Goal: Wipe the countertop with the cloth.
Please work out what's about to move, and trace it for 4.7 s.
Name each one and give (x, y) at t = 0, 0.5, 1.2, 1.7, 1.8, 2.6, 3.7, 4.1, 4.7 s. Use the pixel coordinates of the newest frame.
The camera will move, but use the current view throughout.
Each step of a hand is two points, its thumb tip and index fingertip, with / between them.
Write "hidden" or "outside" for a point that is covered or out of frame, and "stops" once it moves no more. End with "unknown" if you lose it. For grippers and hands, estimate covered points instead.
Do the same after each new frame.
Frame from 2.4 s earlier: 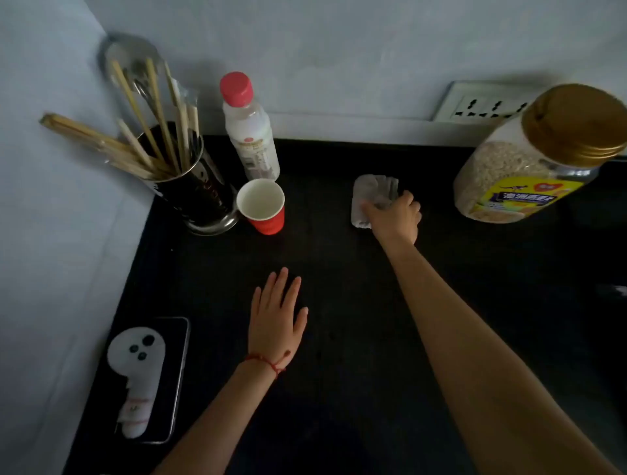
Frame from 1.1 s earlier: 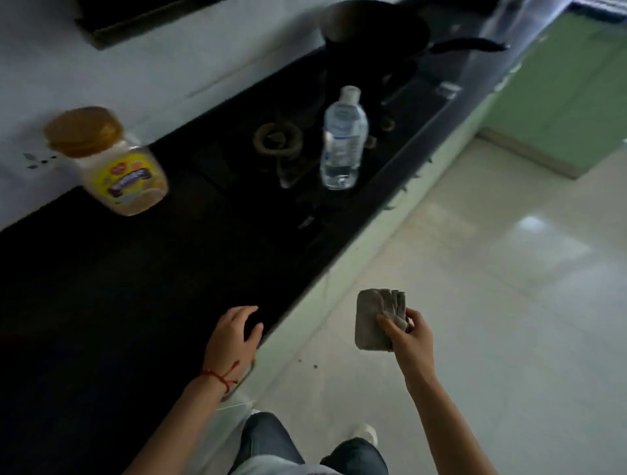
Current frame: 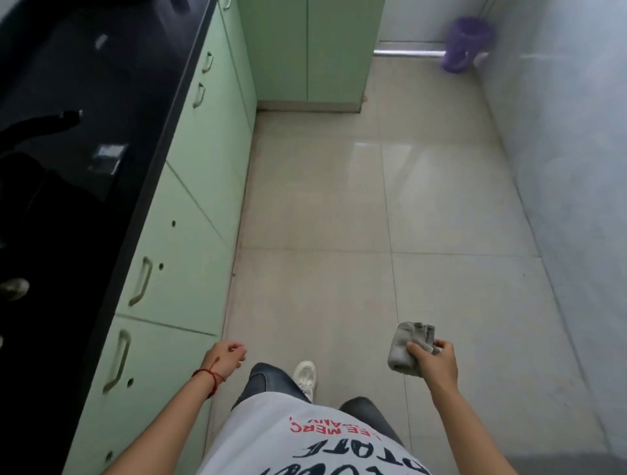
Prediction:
gray cleaning cloth: (409, 348) (441, 241) (387, 91) (355, 44) (344, 34) outside (115, 21) (111, 34) (78, 35)
left hand: (243, 350)/(248, 354) (314, 199)/(316, 202) (281, 118)/(284, 119) (271, 45)/(275, 46) (266, 50)/(270, 48) (201, 57)/(201, 59) (128, 64)/(111, 74) (128, 65)/(111, 74) (128, 88)/(109, 96)
right hand: (406, 345)/(428, 342) (440, 236)/(456, 239) (384, 86)/(396, 87) (352, 43)/(361, 38) (340, 33)/(348, 29) outside (113, 25)/(98, 17) (111, 34)/(97, 32) (77, 37)/(66, 34)

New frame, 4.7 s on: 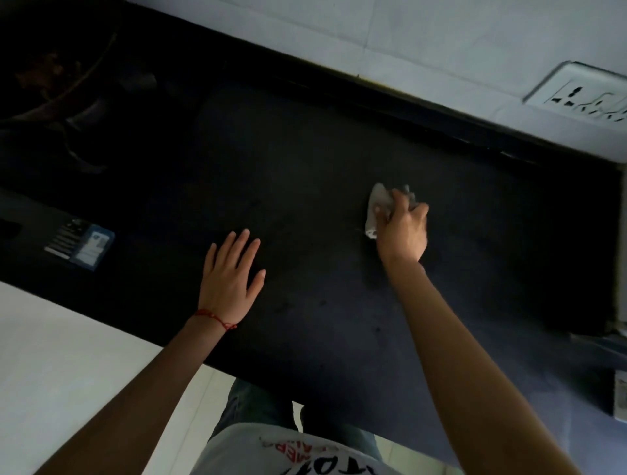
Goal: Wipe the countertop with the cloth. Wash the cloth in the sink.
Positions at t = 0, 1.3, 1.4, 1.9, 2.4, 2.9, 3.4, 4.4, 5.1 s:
gray cleaning cloth: (387, 208) (380, 248) (441, 251) (407, 328) outside outside outside outside outside
left hand: (260, 271)/(253, 242) (262, 270)/(254, 244) (262, 270)/(254, 244) (267, 273)/(265, 243) (390, 382)/(405, 373) outside outside outside outside
right hand: (377, 208)/(392, 190) (379, 252)/(390, 227) (435, 253)/(456, 240) (403, 331)/(425, 308) outside outside outside outside outside

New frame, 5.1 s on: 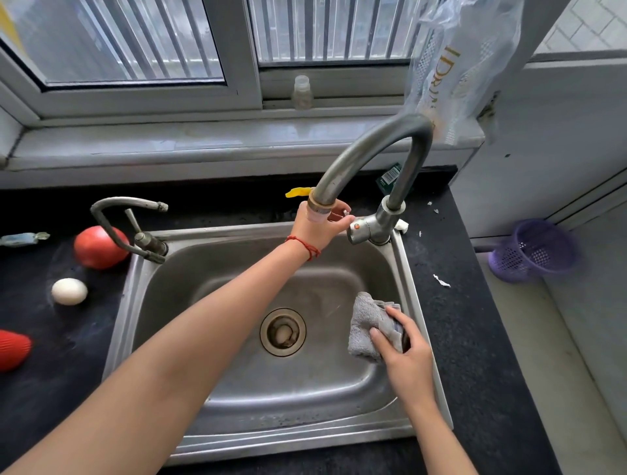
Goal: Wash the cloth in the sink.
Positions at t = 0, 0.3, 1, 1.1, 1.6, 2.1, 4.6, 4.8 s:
gray cleaning cloth: (373, 326) (361, 319) (306, 281) (306, 284) (297, 292) (286, 286) (310, 316) (301, 306)
left hand: (349, 217)/(345, 214) (347, 220)/(342, 215) (292, 285)/(305, 290) (294, 284)/(310, 290) (289, 295)/(275, 281) (292, 279)/(286, 265) (304, 298)/(308, 300) (282, 290)/(297, 301)
right hand: (367, 331)/(380, 309) (357, 324)/(369, 302) (311, 281)/(308, 265) (307, 284)/(302, 269) (319, 289)/(318, 286) (302, 282)/(307, 266) (318, 270)/(322, 286) (305, 267)/(304, 282)

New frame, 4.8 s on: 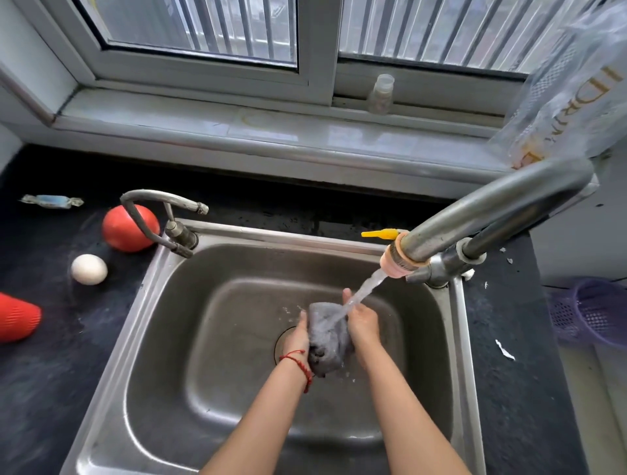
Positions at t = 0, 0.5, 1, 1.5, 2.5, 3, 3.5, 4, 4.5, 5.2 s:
gray cleaning cloth: (328, 337) (328, 345) (326, 347) (322, 339) (323, 343) (328, 343) (328, 350) (320, 347) (314, 333) (327, 344)
left hand: (310, 312)/(324, 328) (331, 322)/(325, 338) (328, 322)/(325, 334) (331, 308)/(338, 318) (326, 329)/(333, 336) (335, 312)/(344, 326) (331, 323)/(338, 328) (318, 317)/(334, 331) unknown
right hand: (341, 294)/(336, 309) (337, 288)/(341, 309) (344, 301)/(342, 318) (328, 321)/(314, 321) (328, 301)/(332, 318) (345, 301)/(342, 319) (336, 330)/(322, 335) (323, 314)/(323, 323) (325, 319)/(320, 337) (332, 308)/(329, 330)

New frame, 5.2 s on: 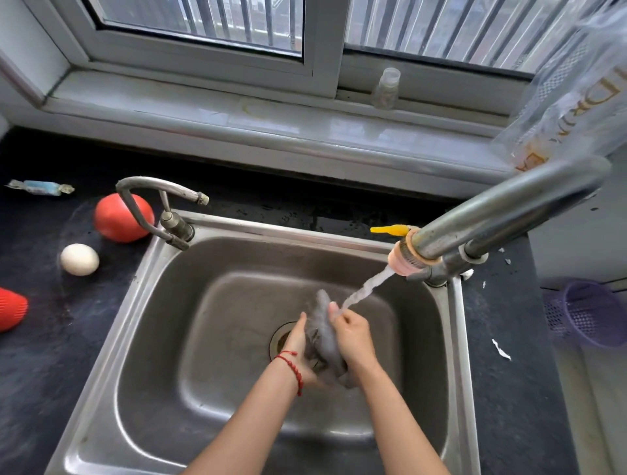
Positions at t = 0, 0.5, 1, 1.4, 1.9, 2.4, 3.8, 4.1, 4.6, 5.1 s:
gray cleaning cloth: (324, 341) (319, 334) (338, 333) (325, 343) (330, 338) (323, 335) (353, 325) (349, 326) (347, 347) (350, 331)
left hand: (307, 310)/(336, 334) (323, 310)/(320, 322) (326, 311)/(336, 323) (321, 308)/(327, 313) (326, 302)/(332, 309) (322, 306)/(323, 306) (373, 360)/(368, 310) (361, 352)/(355, 344) (372, 367)/(363, 369) (337, 359)/(330, 343)
right hand: (330, 305)/(327, 327) (328, 311)/(325, 329) (370, 299)/(364, 313) (397, 253)/(415, 253) (426, 250)/(430, 259) (340, 339)/(333, 323) (359, 285)/(351, 283) (386, 279)/(352, 287) (352, 280)/(365, 294) (347, 306)/(355, 311)

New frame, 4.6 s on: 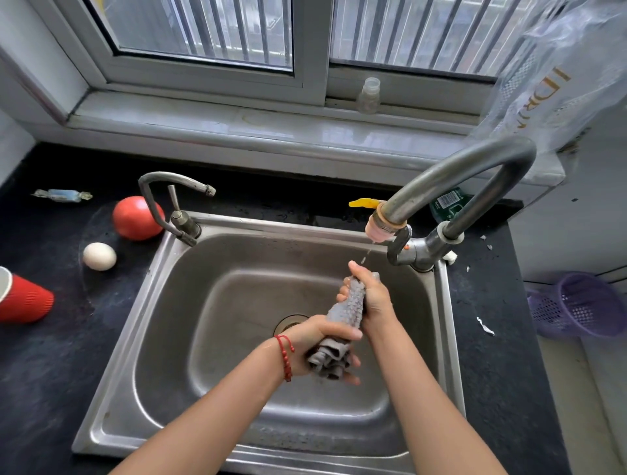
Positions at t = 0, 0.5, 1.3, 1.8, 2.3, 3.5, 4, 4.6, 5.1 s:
gray cleaning cloth: (341, 323) (345, 313) (345, 328) (340, 332) (309, 335) (329, 351) (328, 337) (330, 372) (319, 352)
left hand: (363, 337)/(355, 340) (333, 339)/(327, 325) (375, 337)/(365, 345) (335, 339)/(326, 333) (323, 319)/(323, 338) (318, 351)/(331, 328) (334, 349)/(336, 338) (337, 393)/(324, 388) (315, 360)/(312, 346)
right hand: (344, 265)/(356, 276) (342, 292)/(349, 295) (340, 260)/(349, 269) (342, 300)/(344, 299) (337, 320)/(340, 274) (342, 371)/(339, 375) (338, 348)/(334, 294) (349, 337)/(349, 351) (336, 353)/(329, 348)

